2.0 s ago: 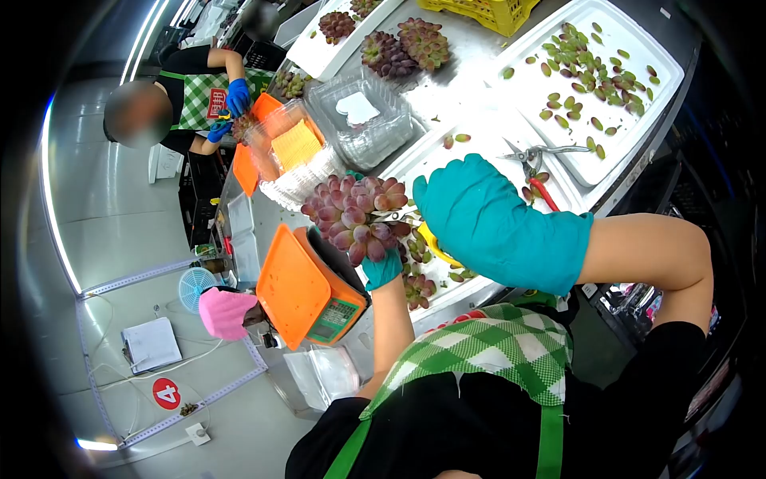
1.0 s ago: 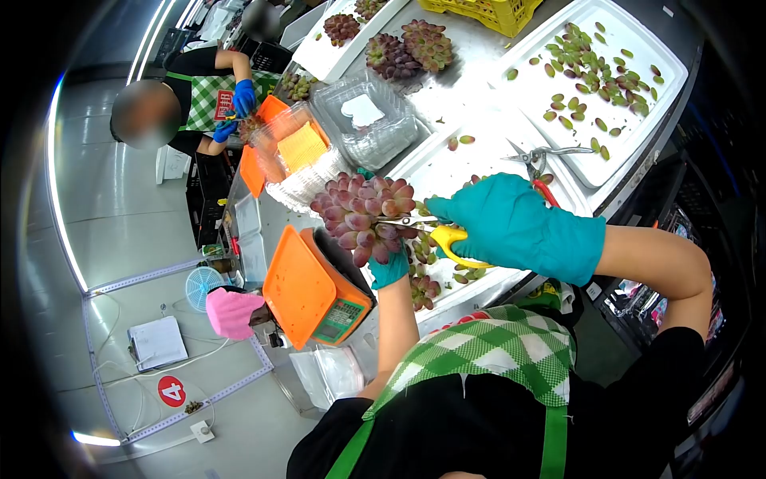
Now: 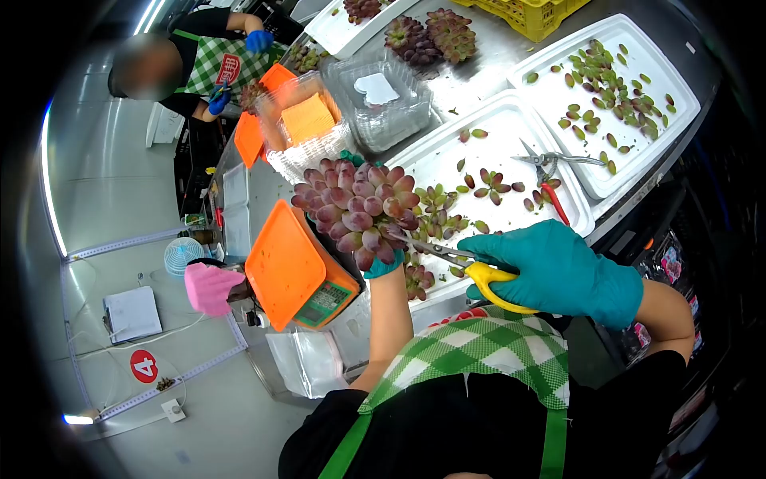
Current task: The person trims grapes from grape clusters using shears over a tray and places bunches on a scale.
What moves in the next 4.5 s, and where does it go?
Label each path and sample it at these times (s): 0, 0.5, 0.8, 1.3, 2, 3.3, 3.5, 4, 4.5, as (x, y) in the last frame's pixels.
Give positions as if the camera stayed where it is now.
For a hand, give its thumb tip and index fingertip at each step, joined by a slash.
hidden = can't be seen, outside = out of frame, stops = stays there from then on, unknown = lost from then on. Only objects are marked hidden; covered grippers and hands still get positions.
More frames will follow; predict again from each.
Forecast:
large purple grape bunch: (357, 208) (361, 217) (368, 214) (372, 210) (367, 194) (368, 198) (364, 202) (366, 219) (368, 246)
yellow-handled scissors: (467, 262) (454, 255) (455, 249) (445, 242) (460, 240) (490, 248) (509, 223) (560, 263) (442, 237)
left hand: (336, 196)/(356, 178) (348, 201)/(362, 180) (357, 202)/(371, 180) (353, 200)/(367, 176) (355, 191)/(367, 175) (354, 189)/(370, 170) (351, 189)/(364, 171) (363, 196)/(371, 194) (360, 227)/(370, 214)
right hand: (482, 288)/(472, 248) (483, 271)/(468, 231) (506, 251)/(488, 217) (504, 231)/(500, 216) (470, 265)/(470, 227) (487, 274)/(490, 240) (493, 246)/(502, 217) (561, 267)/(571, 258) (416, 273)/(420, 221)

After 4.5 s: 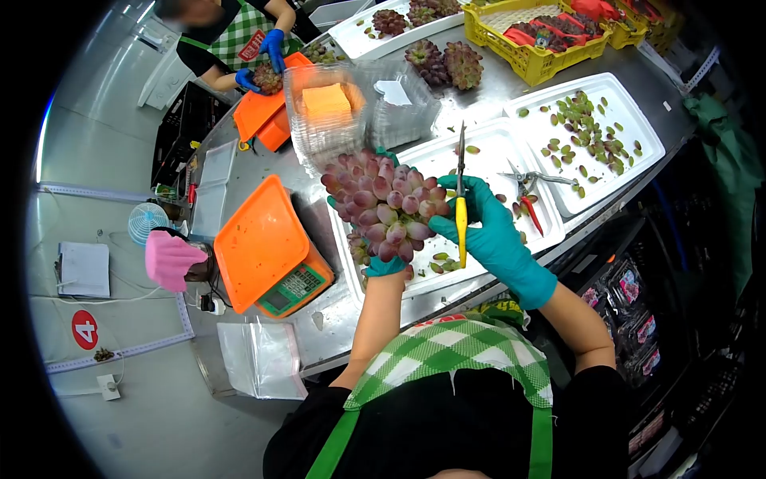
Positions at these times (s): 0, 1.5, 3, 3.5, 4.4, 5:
large purple grape bunch: (385, 204) (419, 201) (410, 211) (411, 210) (394, 207) (389, 197)
yellow-handled scissors: (461, 198) (466, 197) (437, 178) (445, 196) (417, 252) (415, 229)
left hand: (377, 190)/(390, 178) (334, 187)/(376, 166) (374, 199)/(409, 183) (383, 201)/(415, 188) (356, 210)/(386, 179) (353, 207)/(382, 184)
right hand: (434, 226)/(442, 184) (451, 193)/(431, 187) (421, 196)/(434, 167) (428, 215)/(444, 171) (429, 256)/(416, 216) (416, 242)/(419, 203)

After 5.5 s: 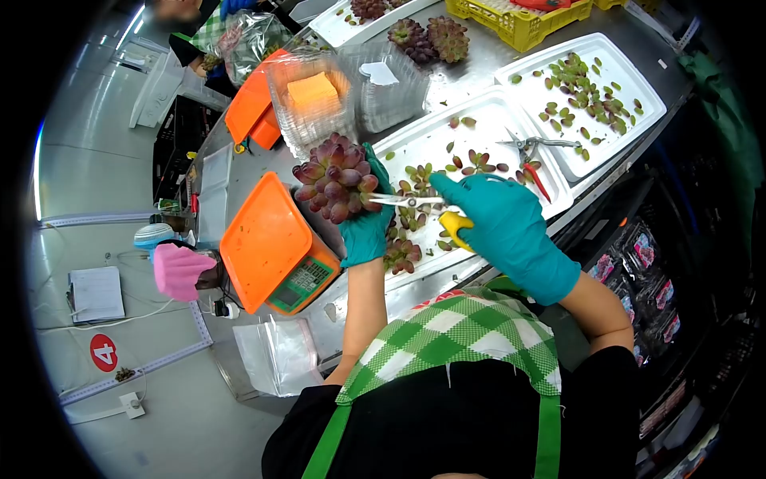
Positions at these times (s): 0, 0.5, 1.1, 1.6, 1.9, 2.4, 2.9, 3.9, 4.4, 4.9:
large purple grape bunch: (336, 178) (341, 180) (341, 183) (338, 181) (344, 184) (359, 198) (378, 199) (432, 195) (410, 203) (423, 211)
yellow-handled scissors: (437, 208) (423, 212) (421, 218) (454, 228) (458, 202) (428, 198) (442, 194) (481, 179) (453, 142) (430, 141)
left hand: (338, 174)/(342, 161) (327, 184)/(338, 165) (325, 190)/(337, 166) (317, 187)/(332, 167) (326, 199)/(344, 166) (319, 204)/(338, 162) (321, 196)/(371, 156) (385, 167)/(408, 155) (392, 185)/(421, 166) (380, 205)/(413, 189)
right hand: (455, 219)/(439, 179) (453, 221)/(456, 209) (436, 222)/(442, 213) (450, 242)/(454, 207) (437, 224)/(453, 181) (402, 223)/(422, 170) (422, 214)/(438, 165) (469, 185)/(455, 174) (439, 164)/(454, 137) (425, 171)/(435, 139)

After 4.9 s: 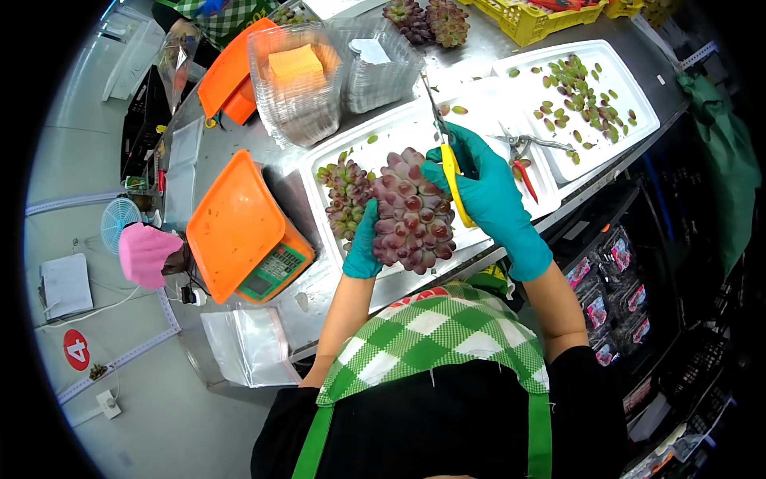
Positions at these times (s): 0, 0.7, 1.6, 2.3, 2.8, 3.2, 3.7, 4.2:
large purple grape bunch: (413, 210) (394, 188) (445, 196) (411, 223) (392, 223) (402, 224) (404, 218) (413, 212)
yellow-handled scissors: (446, 146) (478, 192) (503, 189) stops
left hand: (363, 198)/(399, 181) (365, 187)/(395, 174) (411, 136)/(407, 114) (391, 172)/(431, 177) (397, 199)/(402, 176) (392, 189)/(404, 168) (409, 197)/(411, 176) (401, 187)/(416, 170)
right hand: (424, 171)/(435, 133) (484, 203)/(494, 186) (473, 182)/(449, 176) (431, 166)/(413, 200) (424, 171)/(428, 142) (412, 212)/(413, 180) (423, 192)/(425, 176) (433, 179)/(434, 167)

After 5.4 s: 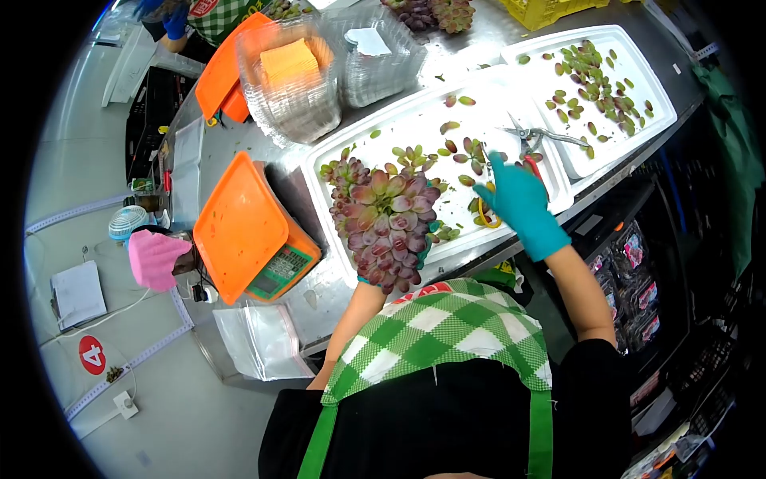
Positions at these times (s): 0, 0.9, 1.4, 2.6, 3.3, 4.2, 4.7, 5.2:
large purple grape bunch: (388, 228) (374, 220) (376, 228) hidden hidden hidden hidden hidden
yellow-handled scissors: (488, 195) (451, 259) (437, 249) (458, 244) (462, 231) (451, 197) (484, 204) (483, 233)
left hand: (386, 202)/(399, 180) (348, 194)/(369, 169) (347, 195)/(370, 172) unknown
right hand: (481, 196)/(493, 157) (471, 277)/(456, 226) (466, 257)/(446, 209) (477, 262)/(472, 235) (485, 237)/(472, 213) (470, 190)/(452, 157) (476, 222)/(483, 182) (484, 244)/(472, 204)

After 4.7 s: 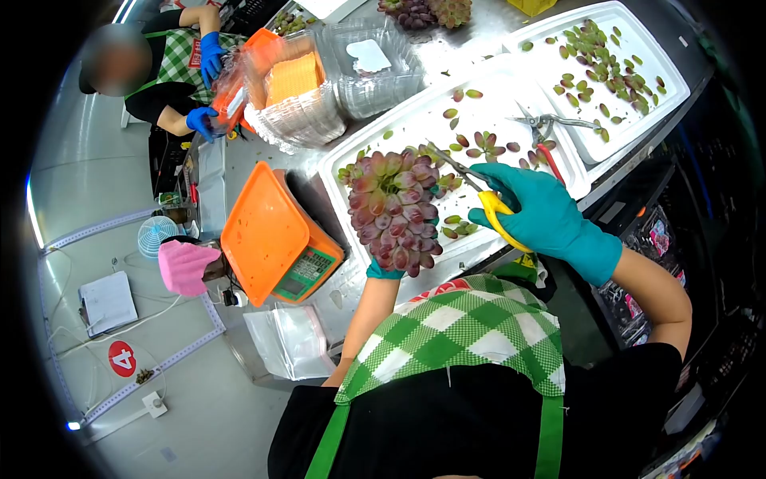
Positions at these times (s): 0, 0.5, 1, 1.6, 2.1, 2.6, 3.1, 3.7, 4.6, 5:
large purple grape bunch: hidden hidden hidden (385, 213) (379, 176) (382, 161) (385, 163) (399, 176) (393, 188) (388, 186)
yellow-handled scissors: (481, 194) (483, 223) (461, 254) (450, 229) (454, 187) (475, 187) (458, 183) (461, 179) (453, 195) (446, 200)
right hand: (478, 213)/(483, 172) (489, 235)/(471, 195) (470, 273)/(458, 237) (455, 256)/(461, 225) (473, 212)/(473, 182) (498, 199)/(505, 178) (469, 210)/(474, 191) (462, 205)/(483, 193) (466, 221)/(464, 181) (462, 220)/(467, 185)

